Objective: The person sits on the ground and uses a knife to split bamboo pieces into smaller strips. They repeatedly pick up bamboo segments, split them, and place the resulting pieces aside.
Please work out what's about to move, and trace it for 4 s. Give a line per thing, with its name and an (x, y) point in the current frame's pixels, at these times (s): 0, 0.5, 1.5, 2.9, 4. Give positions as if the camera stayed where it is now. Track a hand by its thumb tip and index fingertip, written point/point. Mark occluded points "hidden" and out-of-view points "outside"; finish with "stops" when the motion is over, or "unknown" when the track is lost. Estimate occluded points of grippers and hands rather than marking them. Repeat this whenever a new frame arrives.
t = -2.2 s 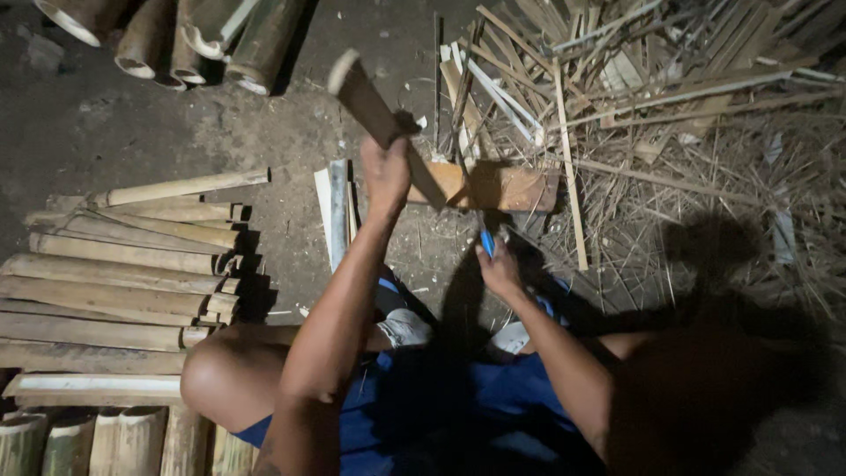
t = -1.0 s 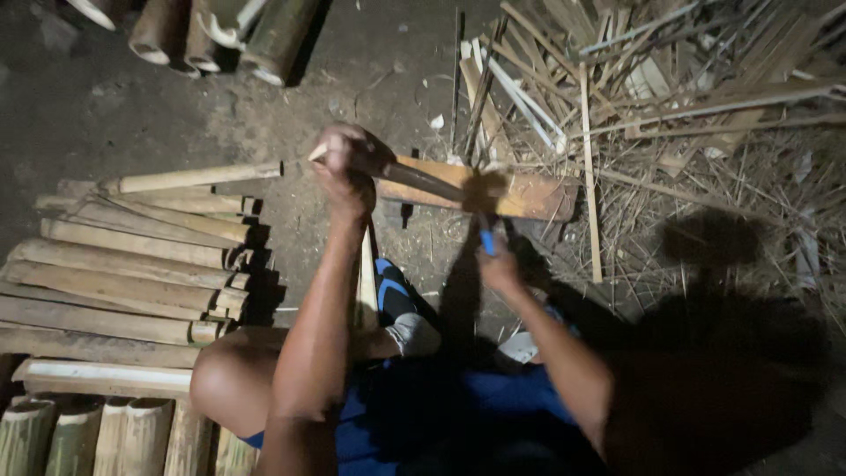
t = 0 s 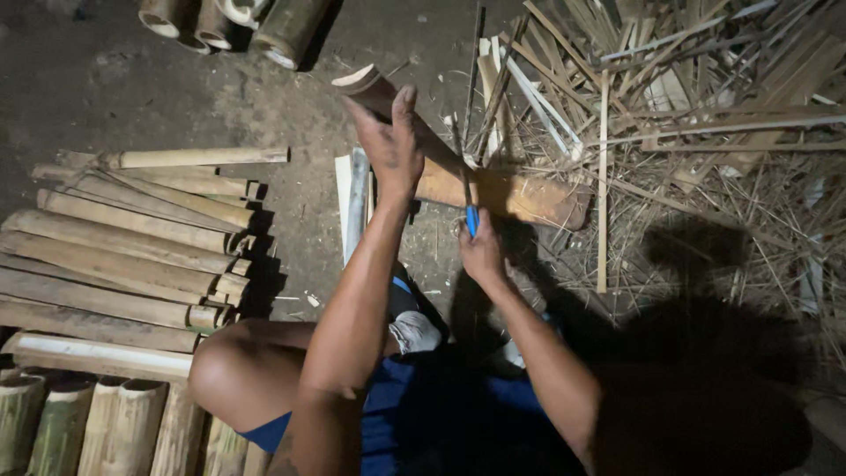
blue-handled machete: (467, 185) (480, 185) (290, 271) (486, 141) (576, 139)
curved tan bamboo slat: (416, 130) (345, 93) (17, 377) (114, 345) (114, 345)
bamboo slat with gray inner face: (357, 201) (357, 201) (357, 201) (388, 138) (552, 192)
left hand: (405, 93)/(353, 78) (387, 125)/(379, 119) (197, 306)/(156, 339) (427, 151)/(383, 110) (546, 210)/(554, 145)
right hand: (471, 231)/(489, 211) (488, 236)/(495, 217) (339, 297)/(339, 278) (491, 230)/(498, 210) (574, 260)/(584, 217)

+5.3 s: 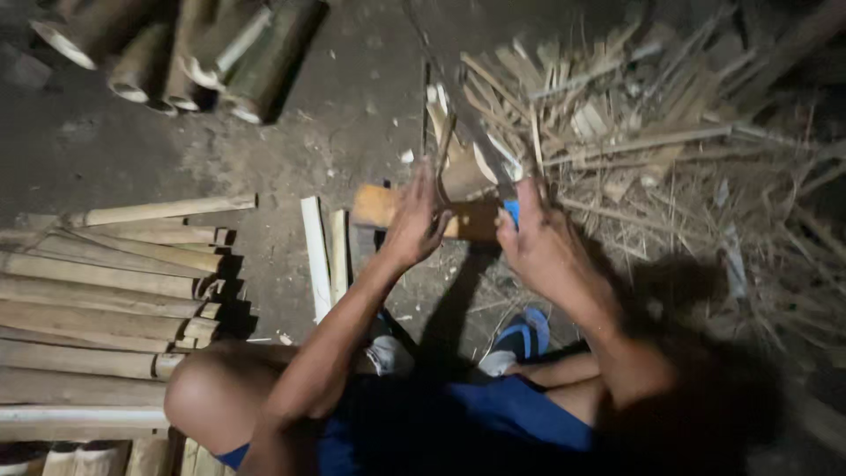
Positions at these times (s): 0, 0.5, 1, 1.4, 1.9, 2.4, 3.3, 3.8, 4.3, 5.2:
blue-handled machete: (478, 139) (463, 170) (463, 206) (450, 208) (452, 208) (455, 207) (459, 218) (456, 219) (530, 230) (465, 234)
bamboo slat with gray inner face: (469, 172) (459, 183) (431, 147) (417, 152) (455, 114) (402, 162) (436, 153) (441, 146) (430, 161) (417, 196)
left hand: (446, 188)/(430, 132) (403, 70)/(390, 62) (431, 136)/(429, 137) (407, 130)/(427, 128) (470, 102)/(459, 62) (367, 141)/(382, 129) (415, 139)/(425, 132) (416, 143)/(433, 132) (416, 126)/(399, 97) (395, 177)/(389, 172)
right hand: (499, 205)/(517, 167) (483, 210)/(489, 191) (478, 234)/(484, 217) (451, 249)/(449, 243) (476, 220)/(485, 209) (463, 238)/(471, 222) (465, 238)/(473, 227) (466, 243)/(470, 239) (517, 276)/(532, 259) (464, 266)/(474, 253)

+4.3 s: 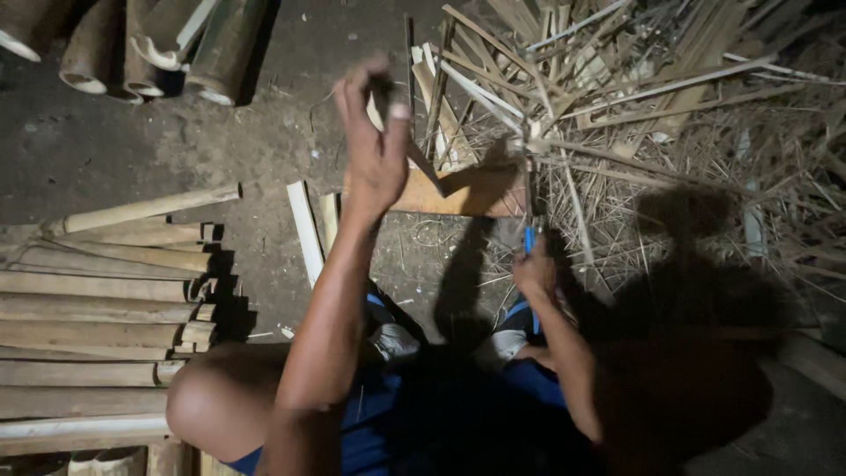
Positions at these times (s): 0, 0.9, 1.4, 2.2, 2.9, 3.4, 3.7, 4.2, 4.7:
blue-handled machete: (530, 205) (462, 216) (434, 214) (413, 199) (454, 212) (456, 213) (458, 223) (418, 217) (425, 225)
bamboo slat with gray inner face: (412, 152) (403, 194) (391, 186) (395, 167) (401, 180) (418, 218) (381, 148) (364, 190) (367, 190)
left hand: (396, 111)/(375, 78) (378, 169)/(371, 163) (337, 154)/(333, 147) (368, 143)/(349, 147) (393, 166)/(375, 162) (418, 201)/(412, 186) (403, 155)/(410, 137) (317, 149)/(333, 143) (339, 153)/(341, 154)
right hand: (518, 254)/(533, 235) (462, 249)/(472, 234) (438, 247)/(449, 233) (430, 243)/(440, 227) (456, 243)/(469, 232) (462, 250)/(474, 239) (461, 259)/(473, 252) (424, 251)/(435, 229) (444, 267)/(452, 241)

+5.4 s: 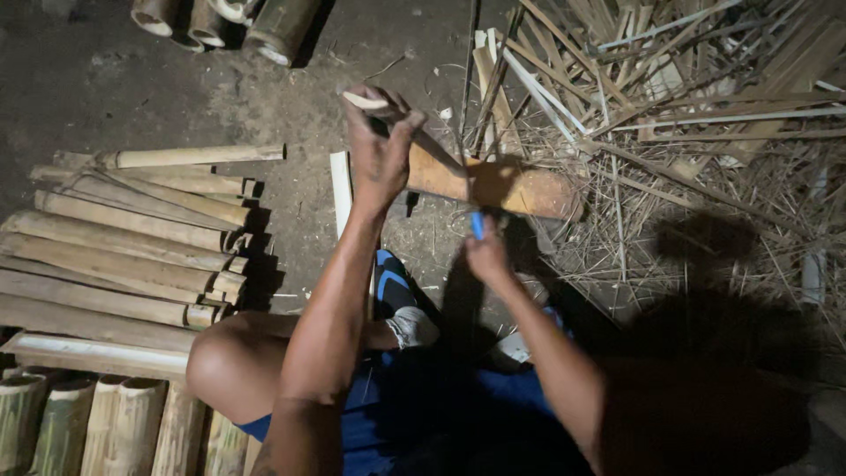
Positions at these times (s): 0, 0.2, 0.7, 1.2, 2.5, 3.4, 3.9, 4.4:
blue-handled machete: (467, 185) (468, 168) (479, 182) (363, 187) (352, 225) (456, 118) (534, 131) (553, 139)
bamboo slat with gray inner face: (420, 136) (414, 125) (383, 127) (235, 143) (110, 362) stops
yellowish bamboo slat: (364, 217) (364, 217) (364, 217) (364, 217) (354, 233) (366, 102) (504, 181) (519, 187)
left hand: (420, 115)/(387, 104) (405, 104)/(364, 83) (394, 115)/(340, 120) (301, 196)/(259, 193) (376, 268)/(360, 263) (406, 151)/(370, 112) (516, 208)/(507, 137) (526, 217)/(522, 151)
right hand: (470, 232)/(486, 214) (480, 227)/(497, 204) (484, 226)/(496, 211) (402, 243)/(406, 230) (396, 275)/(401, 262) (461, 226)/(471, 195) (540, 253)/(551, 210) (553, 258)/(555, 222)

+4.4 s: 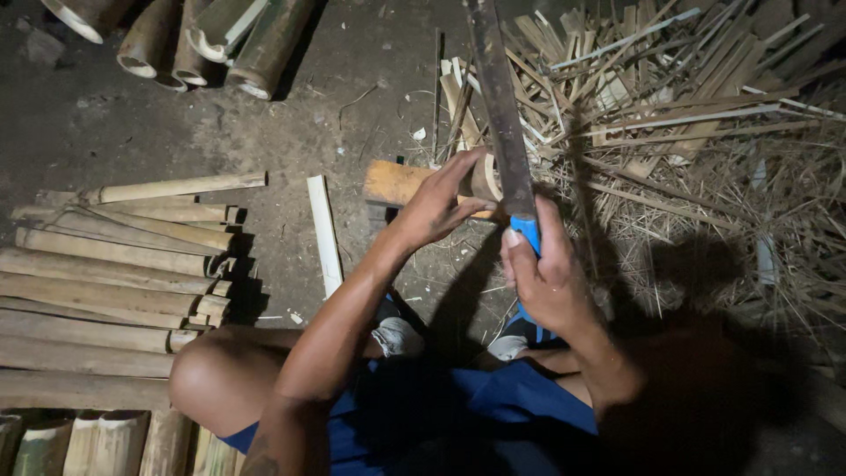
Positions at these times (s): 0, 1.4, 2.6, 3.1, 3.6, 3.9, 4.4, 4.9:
blue-handled machete: (505, 132) (501, 87) (463, 200) (478, 196) (472, 169) (461, 189) (471, 219) (469, 184)
yellowish bamboo slat: (481, 178) (478, 150) (438, 129) (488, 72) (446, 95) (436, 104) (425, 133) (436, 154)
left hand: (492, 209)/(484, 150) (454, 118)/(426, 43) (417, 91)/(426, 79) (471, 29)/outside (421, 55)/(435, 38) (412, 62)/(426, 53) (413, 66)/(397, 50) (432, 122)/(424, 115)
right hand: (513, 237)/(513, 205) (524, 184)/(539, 156) (470, 233)/(474, 221) (478, 200)/(491, 184) (472, 203)/(481, 199) (472, 218)/(481, 205) (482, 254)/(491, 239) (483, 250)/(488, 233)

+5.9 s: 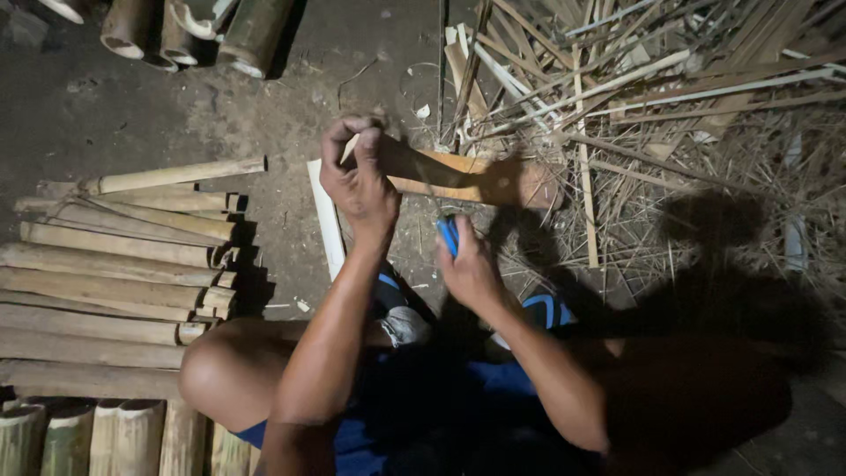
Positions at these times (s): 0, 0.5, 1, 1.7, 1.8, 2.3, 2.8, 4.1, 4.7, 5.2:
blue-handled machete: (436, 201) (456, 179) (465, 192) (467, 181) (456, 171) (465, 194) (489, 213) (449, 188) (445, 180) (451, 178)
yellowish bamboo slat: (410, 161) (420, 146) (420, 140) (410, 140) (406, 135) (392, 127) (380, 88) (393, 160) (403, 140) (397, 128)
left hand: (366, 131)/(365, 125) (403, 122)/(389, 111) (386, 109)/(378, 108) (375, 104)/(368, 103) (375, 96)/(364, 93) (377, 102)/(321, 86) (387, 100)/(356, 78) (339, 112)/(363, 126) (405, 125)/(370, 96) (387, 89)/(333, 62)
right hand: (452, 246)/(461, 229) (466, 236)/(476, 220) (467, 226)/(482, 203) (469, 216)/(479, 204) (465, 216)/(472, 204) (473, 225)/(482, 217) (492, 249)/(494, 250) (468, 238)/(473, 220) (462, 233)/(474, 214) (465, 220)/(480, 200)

